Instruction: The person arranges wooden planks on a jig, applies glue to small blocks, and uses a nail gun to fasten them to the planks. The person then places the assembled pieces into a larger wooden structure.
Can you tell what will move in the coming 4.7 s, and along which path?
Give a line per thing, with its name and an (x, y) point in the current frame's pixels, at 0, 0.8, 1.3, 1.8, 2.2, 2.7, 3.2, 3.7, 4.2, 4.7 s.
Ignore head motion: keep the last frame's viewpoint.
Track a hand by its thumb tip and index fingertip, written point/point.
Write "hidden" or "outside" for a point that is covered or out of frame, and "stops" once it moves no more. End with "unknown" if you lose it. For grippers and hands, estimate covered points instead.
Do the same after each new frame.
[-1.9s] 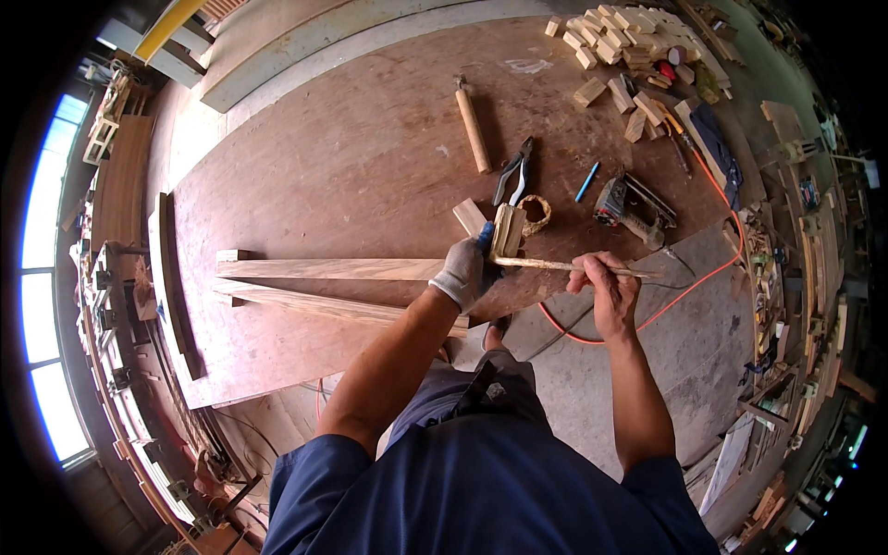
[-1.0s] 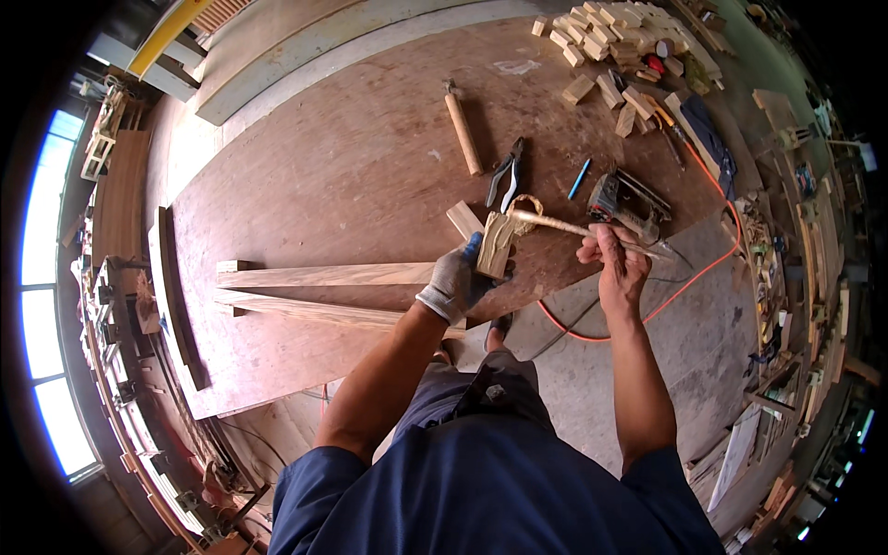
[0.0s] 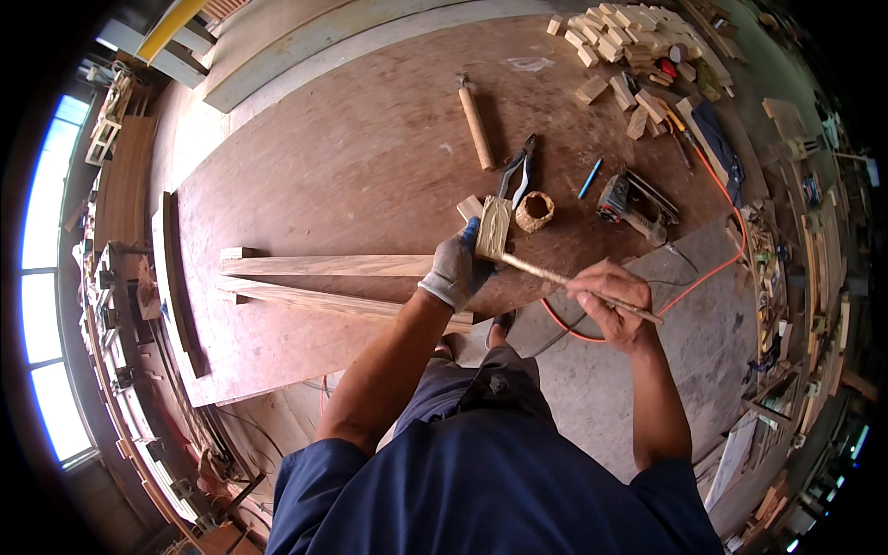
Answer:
small wooden block: (493, 229) (469, 227) (459, 322) (463, 319) (458, 321) (462, 320) (464, 320) hidden hidden hidden
wooden glue stick: (580, 287) (606, 219) (578, 192) stops
pneumatic nail gun: (634, 204) (634, 204) (634, 204) (634, 204) (634, 204) (638, 230) (545, 336) (526, 337) stops
left hand: (471, 219)/(498, 219) (451, 218)/(470, 216) (447, 336)/(456, 310) (455, 331)/(463, 300) (448, 328)/(450, 311) (451, 330)/(455, 311) (461, 322)/(460, 316) stops
right hand: (588, 288)/(577, 282) (609, 212)/(602, 212) (552, 239)/(557, 236) (608, 282)/(620, 272) (631, 227)/(635, 198) (641, 255)/(651, 236) (539, 359)/(542, 345) (521, 357)/(521, 343) stops

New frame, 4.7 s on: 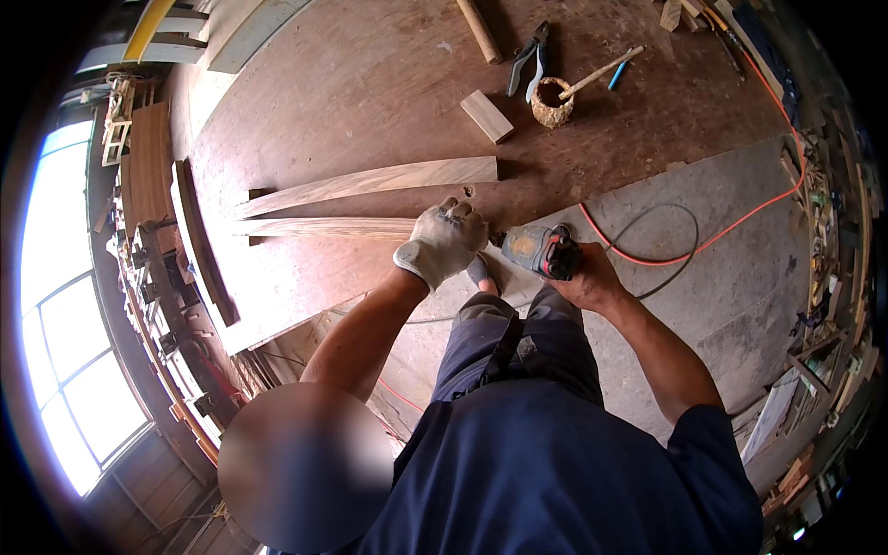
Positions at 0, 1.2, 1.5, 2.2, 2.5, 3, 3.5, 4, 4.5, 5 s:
small wooden block: hidden hidden hidden (433, 232) (462, 220) (449, 227) (464, 215) (417, 233) (374, 251) (338, 256)
pneumatic nail gun: (541, 250) (502, 223) (400, 200) (337, 227) (329, 237) (323, 244) (308, 233) (591, 226) (690, 120) (672, 104)
long wooden plank: (352, 226) (352, 226) (352, 226) (352, 226) (352, 226) (352, 226) (352, 226) (335, 216) (275, 242) (275, 246)
left hand: (477, 235)/(473, 236) (484, 232)/(488, 219) (500, 224)/(498, 219) (454, 177)/(474, 167) (484, 172)/(499, 161) (474, 168)/(486, 154) (522, 192)/(535, 191) (473, 209)/(474, 208) (358, 248)/(353, 227) (442, 193)/(439, 161)
right hand: (542, 272)/(542, 258) (539, 234)/(544, 208) (470, 202)/(481, 186) (411, 208)/(429, 190) (404, 213)/(414, 190) (398, 213)/(404, 190) (391, 207)/(402, 182) (617, 225)/(638, 188) (688, 146)/(701, 131) (651, 137)/(656, 117)

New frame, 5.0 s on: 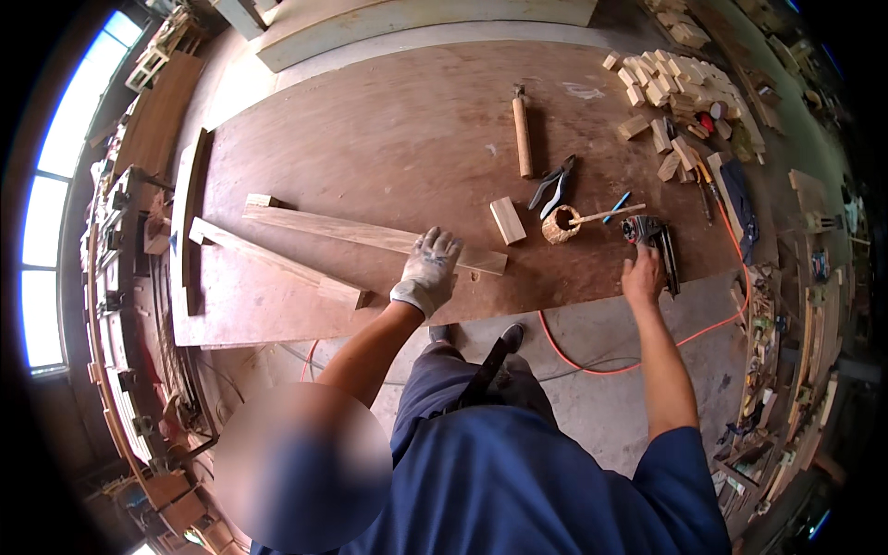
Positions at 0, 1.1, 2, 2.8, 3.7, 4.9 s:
small wooden block: (508, 221) (547, 258) (525, 240) (532, 234) (547, 237) (537, 233)
wooden glue stick: (606, 214) (606, 214) (610, 214) (620, 233) (626, 231) (619, 248)
long wooden plank: (369, 234) (405, 222) stops
left hand: (451, 270)/(457, 243) (508, 280)/(525, 244) (508, 229)/(521, 238) (512, 224)/(532, 232) (526, 226)/(549, 237) (515, 221)/(541, 230)
right hand: (623, 265)/(631, 250) (544, 282)/(555, 267) (596, 205)/(593, 214) (630, 220)/(617, 229) (642, 225)/(626, 230) (622, 255)/(614, 249)

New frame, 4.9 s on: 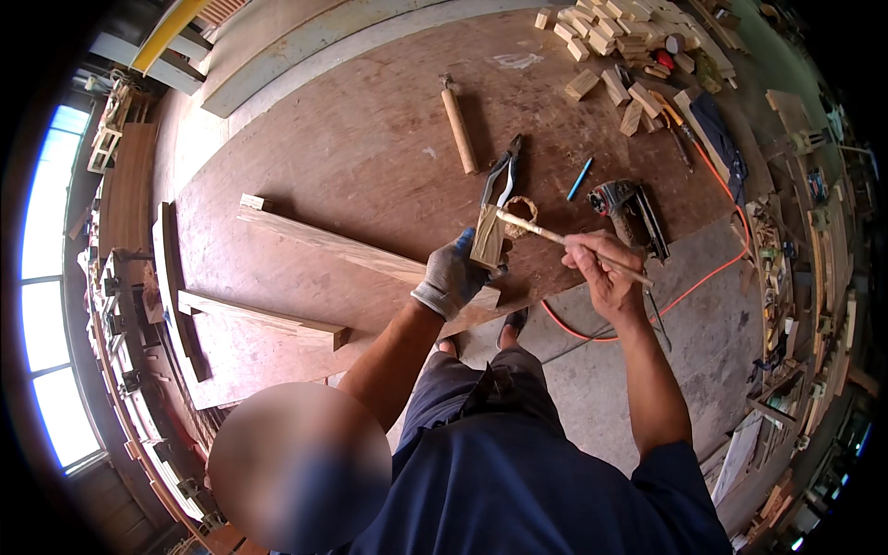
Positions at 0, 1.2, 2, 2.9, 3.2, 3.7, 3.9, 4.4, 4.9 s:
small wooden block: (488, 237) (485, 231) (484, 300) (486, 295) (487, 294) hidden hidden hidden hidden
wooden glue stick: (572, 246) (553, 272) (552, 182) stops
pneumatic nail gun: (627, 215) (627, 215) (627, 215) (631, 234) (598, 332) (562, 326) (558, 325) (549, 320) (549, 320)
left hand: (466, 227)/(497, 228) (462, 224)/(490, 220) (467, 306)/(483, 282) (486, 296)/(484, 290) (478, 302)/(488, 287) (478, 301)/(488, 284) (479, 300)/(487, 284) (490, 300)/(486, 292) (493, 296)/(490, 294)
right hand: (580, 248)/(571, 242) (563, 288)/(552, 277) (545, 205)/(550, 197) (626, 263)/(638, 240) (586, 352)/(588, 348) (542, 351)/(545, 341) (539, 346)/(543, 336) stops

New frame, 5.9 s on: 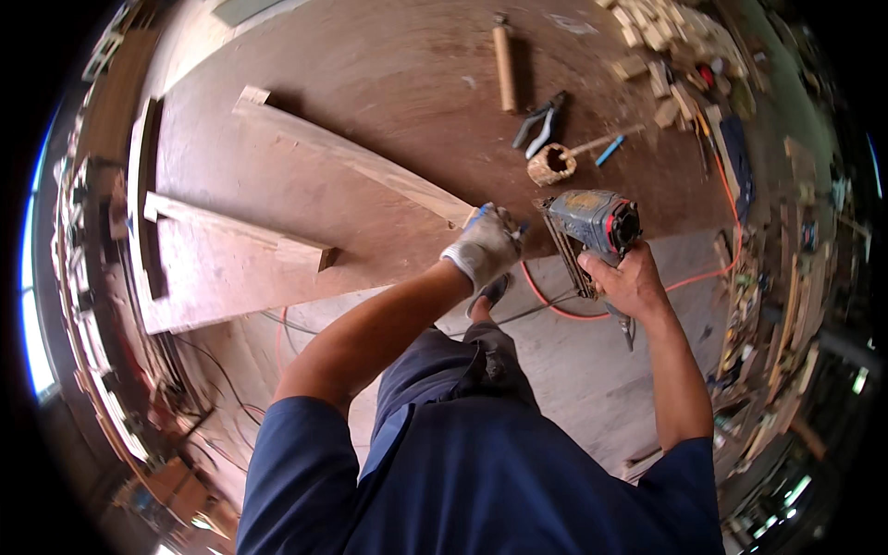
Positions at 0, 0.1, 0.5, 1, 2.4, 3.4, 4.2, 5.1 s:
small wooden block: (304, 255) (304, 255) (304, 255) (304, 255) (304, 255) (304, 255) (330, 322) hidden
small wooden block: hidden (476, 218) (484, 220) (485, 221) (492, 220) (461, 249) (467, 245) hidden
pneumatic nail gun: (590, 232) (580, 216) (501, 163) (474, 166) (521, 152) (644, 204) hidden hidden
long wooden plank: (233, 228) (233, 228) (233, 228) (233, 228) (233, 228) (233, 228) (229, 256) (417, 481)
long wooden plank: (368, 164) (368, 164) (368, 164) (368, 164) (368, 164) (368, 164) (356, 141) (260, 332)
left hand: (508, 239)/(510, 232) (512, 242)/(513, 236) (533, 202)/(549, 195) (518, 181)/(538, 185) (547, 237)/(545, 236) (430, 245)/(403, 206) (257, 272)/(256, 264) (411, 481)/(422, 470)
right hand: (583, 258)/(585, 247) (574, 244)/(577, 240) (502, 193)/(527, 189) (489, 194)/(526, 192) (523, 194)/(547, 177) (580, 203)/(586, 188) (406, 187)/(416, 142) (327, 338)/(319, 311)

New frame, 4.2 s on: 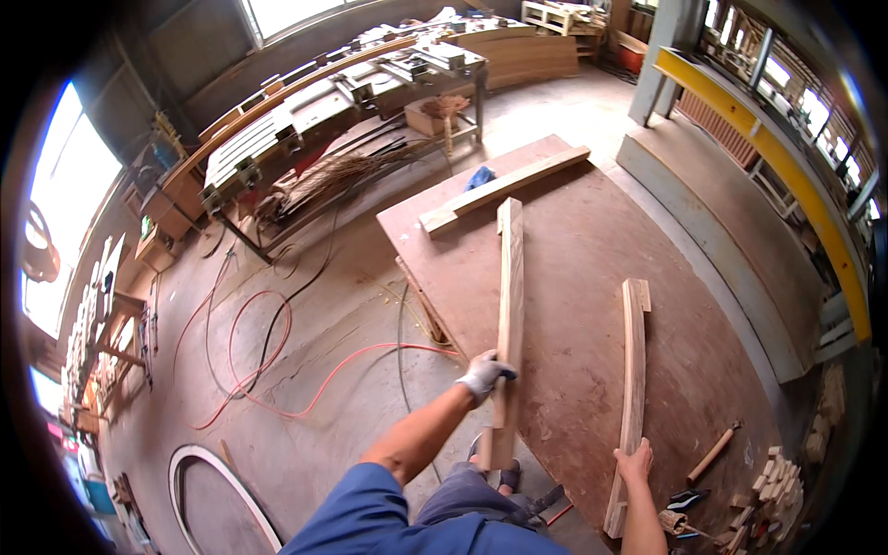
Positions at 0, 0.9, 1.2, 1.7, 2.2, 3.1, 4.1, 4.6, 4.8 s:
long wooden plank: (509, 330) (333, 546) (294, 550) (260, 534) (219, 494) (144, 455) (122, 469) (116, 465) (114, 471)
long wooden plank: (634, 402) (443, 396) (338, 424) (283, 388) (180, 368) (128, 364) (92, 406) (81, 418) (76, 420)
left hand: (512, 370)/(511, 360) (337, 543)/(348, 545) (304, 552)/(315, 554) (281, 539)/(286, 544) (233, 491)/(239, 496) (150, 444)/(153, 447) (125, 462)/(126, 463) (116, 457)/(118, 459) (114, 463)/(116, 465)
right hand: (616, 452)/(644, 439) (485, 458)/(503, 440) (374, 456)/(392, 446) (317, 410)/(319, 396) (192, 376)/(197, 370) (132, 364)/(136, 357) (95, 402)/(96, 397) (84, 417)/(85, 412) (77, 418)/(78, 413)

